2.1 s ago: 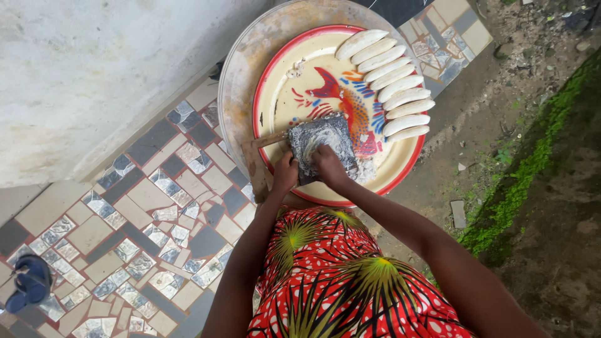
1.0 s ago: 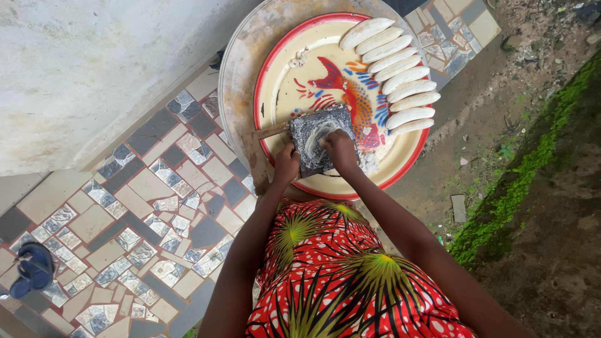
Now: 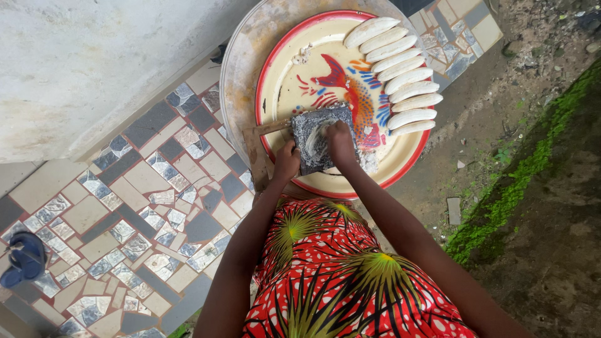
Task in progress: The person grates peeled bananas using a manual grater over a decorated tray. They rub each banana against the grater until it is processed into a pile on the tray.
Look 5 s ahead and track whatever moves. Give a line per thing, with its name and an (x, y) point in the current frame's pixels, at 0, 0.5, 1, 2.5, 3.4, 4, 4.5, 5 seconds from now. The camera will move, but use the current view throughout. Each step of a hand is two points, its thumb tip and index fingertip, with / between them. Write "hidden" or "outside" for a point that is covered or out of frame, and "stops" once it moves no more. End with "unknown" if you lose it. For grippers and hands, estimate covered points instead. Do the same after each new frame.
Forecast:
right hand: (328, 135)/(328, 134) (328, 139)/(327, 139) (323, 159)/(319, 154) (321, 142)/(322, 141) (318, 151)/(320, 151) (333, 136)/(331, 135) (323, 154)/(321, 153) (322, 155)/(319, 154)

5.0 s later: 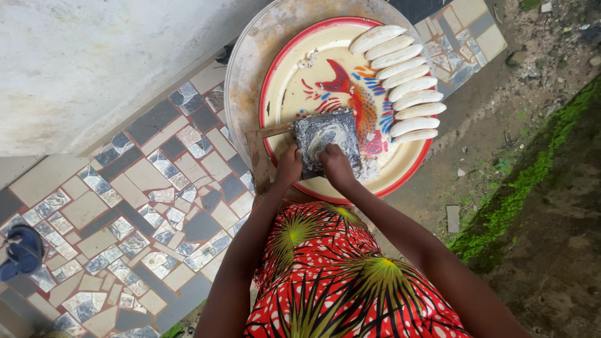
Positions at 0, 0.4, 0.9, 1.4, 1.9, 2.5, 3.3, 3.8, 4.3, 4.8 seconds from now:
small peeled banana stub: hidden hidden hidden (335, 130) hidden hidden (322, 141) (328, 134) hidden hidden
right hand: (325, 160)/(322, 158) (320, 160)/(322, 160) (329, 145)/(329, 143) (338, 135)/(340, 137) (324, 155)/(324, 154) (334, 137)/(333, 137) (329, 146)/(325, 144) (333, 139)/(331, 139) (318, 159)/(316, 157) (323, 159)/(322, 157)

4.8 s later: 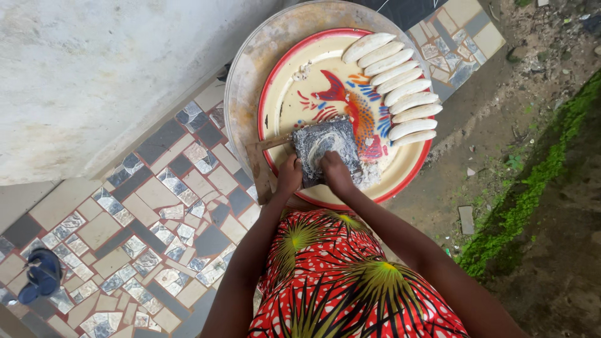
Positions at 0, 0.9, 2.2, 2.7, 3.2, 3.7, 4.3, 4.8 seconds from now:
right hand: (325, 168)/(323, 165) (334, 151)/(331, 147) (329, 155)/(325, 152) (317, 170)/(316, 169) (324, 162)/(322, 162) (332, 145)/(330, 146) (320, 170)/(317, 168) (319, 169)/(319, 169)

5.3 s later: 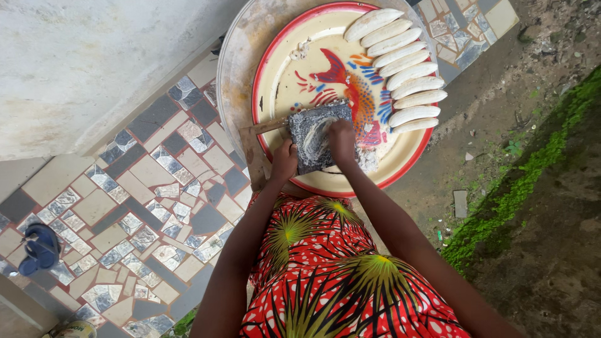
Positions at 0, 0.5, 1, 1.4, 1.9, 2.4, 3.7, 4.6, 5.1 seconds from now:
right hand: (329, 133)/(328, 134) (329, 130)/(332, 132) (325, 141)/(325, 141) (324, 141)/(322, 142) (313, 150)/(315, 151) (321, 142)/(319, 140) (326, 137)/(324, 136) (332, 128)/(332, 127) (329, 129)/(328, 129)

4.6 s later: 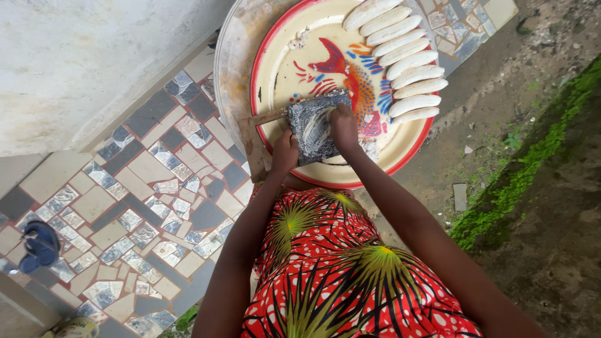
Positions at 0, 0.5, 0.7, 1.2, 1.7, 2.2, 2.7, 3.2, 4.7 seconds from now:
right hand: (332, 120)/(332, 120) (328, 122)/(328, 122) (323, 131)/(322, 132) (330, 117)/(328, 118) (329, 122)/(328, 123) (316, 142)/(317, 143) (320, 141)/(318, 140) (328, 120)/(327, 121) (316, 138)/(316, 137)

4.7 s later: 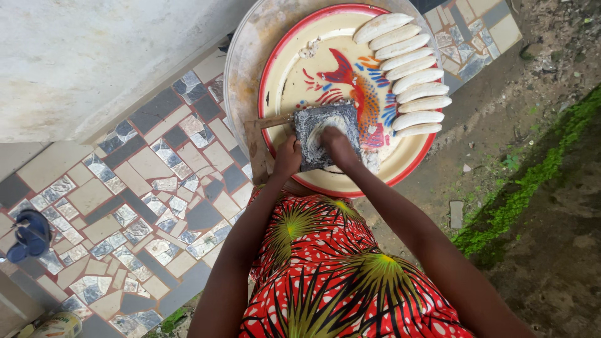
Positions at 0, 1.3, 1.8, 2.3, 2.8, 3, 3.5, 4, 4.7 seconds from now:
metal grater with wooden frame: (315, 137) (318, 139) (322, 143) (317, 143) (318, 141) (319, 135) (331, 105) stops
small peeled banana stub: hidden (328, 129) (323, 128) (334, 130) (334, 102) (334, 60) hidden hidden hidden
whole peeled banana: (419, 130) (419, 130) (419, 130) (419, 130) (419, 130) (419, 130) (419, 130) (419, 130) (392, 113)
left hand: (299, 141)/(296, 142) (297, 139)/(295, 144) (298, 140)/(295, 144) (298, 141)/(295, 145) (298, 142)/(296, 142) (304, 132)/(304, 130) (317, 127)/(321, 123) (329, 139)/(331, 138) (327, 148)/(331, 147)
right hand: (323, 145)/(323, 144) (326, 137)/(332, 129) (322, 136)/(328, 132) (342, 131)/(337, 130) (338, 107)/(335, 106) (334, 65)/(334, 66) (352, 79)/(347, 80) (385, 125)/(380, 122) (375, 123)/(391, 121)

